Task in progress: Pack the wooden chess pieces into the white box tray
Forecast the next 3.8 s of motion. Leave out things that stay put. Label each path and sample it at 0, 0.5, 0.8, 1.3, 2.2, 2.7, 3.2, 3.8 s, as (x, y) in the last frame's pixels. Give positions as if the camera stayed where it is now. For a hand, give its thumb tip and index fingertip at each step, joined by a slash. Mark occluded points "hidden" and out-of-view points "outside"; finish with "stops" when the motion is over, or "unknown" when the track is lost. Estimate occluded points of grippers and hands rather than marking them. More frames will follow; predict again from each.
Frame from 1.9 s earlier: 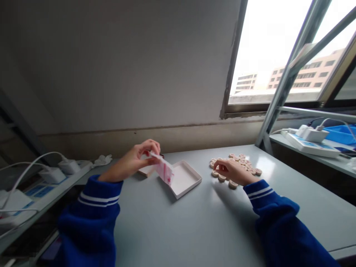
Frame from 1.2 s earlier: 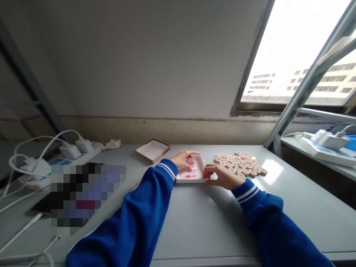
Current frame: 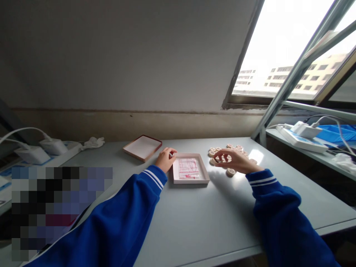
round wooden chess piece: (213, 162) (182, 163) (182, 162) (182, 162) (182, 162) (182, 163) stops
round wooden chess piece: hidden hidden (213, 157) (192, 163) (189, 162) (188, 165) stops
left hand: (174, 156)/(177, 154) (183, 161)/(184, 158) (183, 166)/(183, 159) (185, 164)/(183, 161) (183, 165)/(182, 161) (183, 167)/(183, 159) (190, 170)/(182, 163) (187, 170)/(184, 163)
right hand: (214, 164)/(213, 160) (197, 155)/(195, 151) (215, 163)/(212, 161) (192, 167)/(187, 164) (189, 166)/(188, 161) (200, 156)/(198, 154) (214, 159)/(211, 155) (212, 159)/(213, 158)

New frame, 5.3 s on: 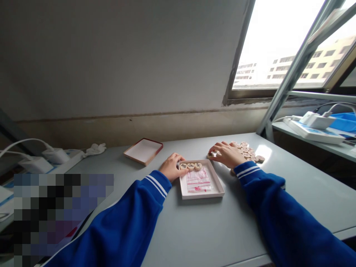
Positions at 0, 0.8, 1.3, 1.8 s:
round wooden chess piece: (212, 156) (205, 163) stops
left hand: (188, 170)/(185, 164) (188, 170)/(186, 164) (188, 170)/(185, 164) (181, 164)/(179, 162)
right hand: (209, 156)/(211, 154) (204, 165)/(206, 162) (209, 158)/(211, 160) (214, 156)/(216, 155)

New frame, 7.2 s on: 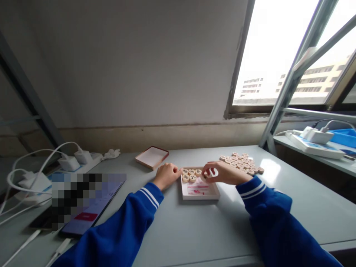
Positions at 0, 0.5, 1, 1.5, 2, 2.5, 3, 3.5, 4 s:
round wooden chess piece: (205, 176) (193, 167) stops
round wooden chess piece: hidden hidden (239, 185) (198, 168) stops
round wooden chess piece: hidden hidden hidden hidden hidden (221, 160) (182, 171) stops
left hand: (182, 168)/(175, 177) (181, 171)/(178, 179) (177, 163)/(175, 169) (177, 165)/(176, 171) (178, 165)/(175, 172) (177, 165)/(175, 172) (178, 166)/(176, 171) (179, 167)/(177, 171) (183, 172)/(176, 174)
right hand: (205, 179)/(203, 174) (208, 174)/(210, 175) (236, 187)/(235, 184) (197, 170)/(195, 169) (208, 157)/(209, 159) (221, 159)/(221, 159) (182, 171)/(183, 171) (182, 174)/(178, 176) (225, 161)/(223, 159)

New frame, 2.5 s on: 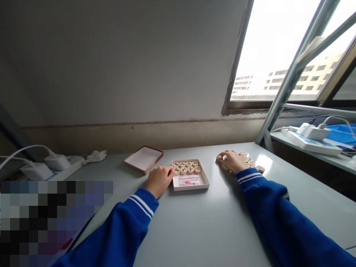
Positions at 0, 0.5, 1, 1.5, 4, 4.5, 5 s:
round wooden chess piece: (220, 159) (179, 174) stops
left hand: (173, 168)/(171, 175) (174, 169)/(172, 175) (175, 170)/(173, 174) (180, 176)/(172, 177) (175, 172)/(172, 176) stops
right hand: (220, 158)/(219, 158) (179, 175)/(180, 175) (178, 179)/(174, 181) (225, 161)/(222, 159) unknown

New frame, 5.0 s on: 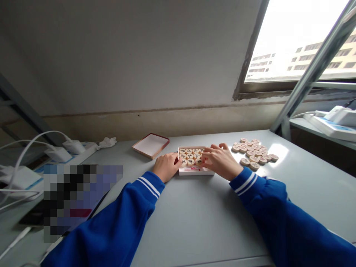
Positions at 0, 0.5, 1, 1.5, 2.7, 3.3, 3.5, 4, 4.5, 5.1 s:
round wooden chess piece: hidden (245, 162) (207, 159) (206, 162) hidden (207, 162) stops
round wooden chess piece: hidden hidden hidden hidden hidden (236, 149) (236, 150) (191, 167) stops
left hand: (181, 158)/(178, 163) (181, 157)/(178, 163) (182, 158)/(178, 163) (181, 158)/(178, 163) (186, 157)/(178, 168) (188, 166)/(176, 171) (188, 165)/(175, 173) (187, 164)/(178, 173) (185, 163)/(178, 173) (185, 162)/(178, 172)
right hand: (201, 162)/(204, 162) (243, 160)/(242, 156) (209, 161)/(208, 156) (208, 159)/(210, 161) (192, 168)/(188, 163) (239, 148)/(241, 144) (236, 149)/(235, 149) (196, 167)/(193, 164) (197, 168)/(193, 165) (192, 164)/(190, 166)

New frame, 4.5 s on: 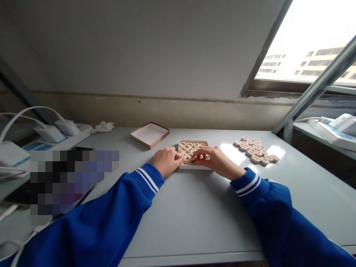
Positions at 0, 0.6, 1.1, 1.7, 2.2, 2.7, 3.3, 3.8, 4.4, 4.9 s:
round wooden chess piece: hidden hidden hidden (239, 144) (218, 152) (200, 159) (200, 163) stops
round wooden chess piece: hidden hidden hidden hidden hidden hidden (250, 156) (217, 158) (209, 162) (208, 164)
left hand: (184, 155)/(176, 165) (184, 154)/(176, 164) (183, 154)/(177, 163) (182, 154)/(177, 162) (182, 154)/(177, 163) (182, 154)/(177, 162) (182, 154)/(177, 163) (182, 154)/(177, 163) (181, 150)/(177, 160) (180, 145)/(177, 137)

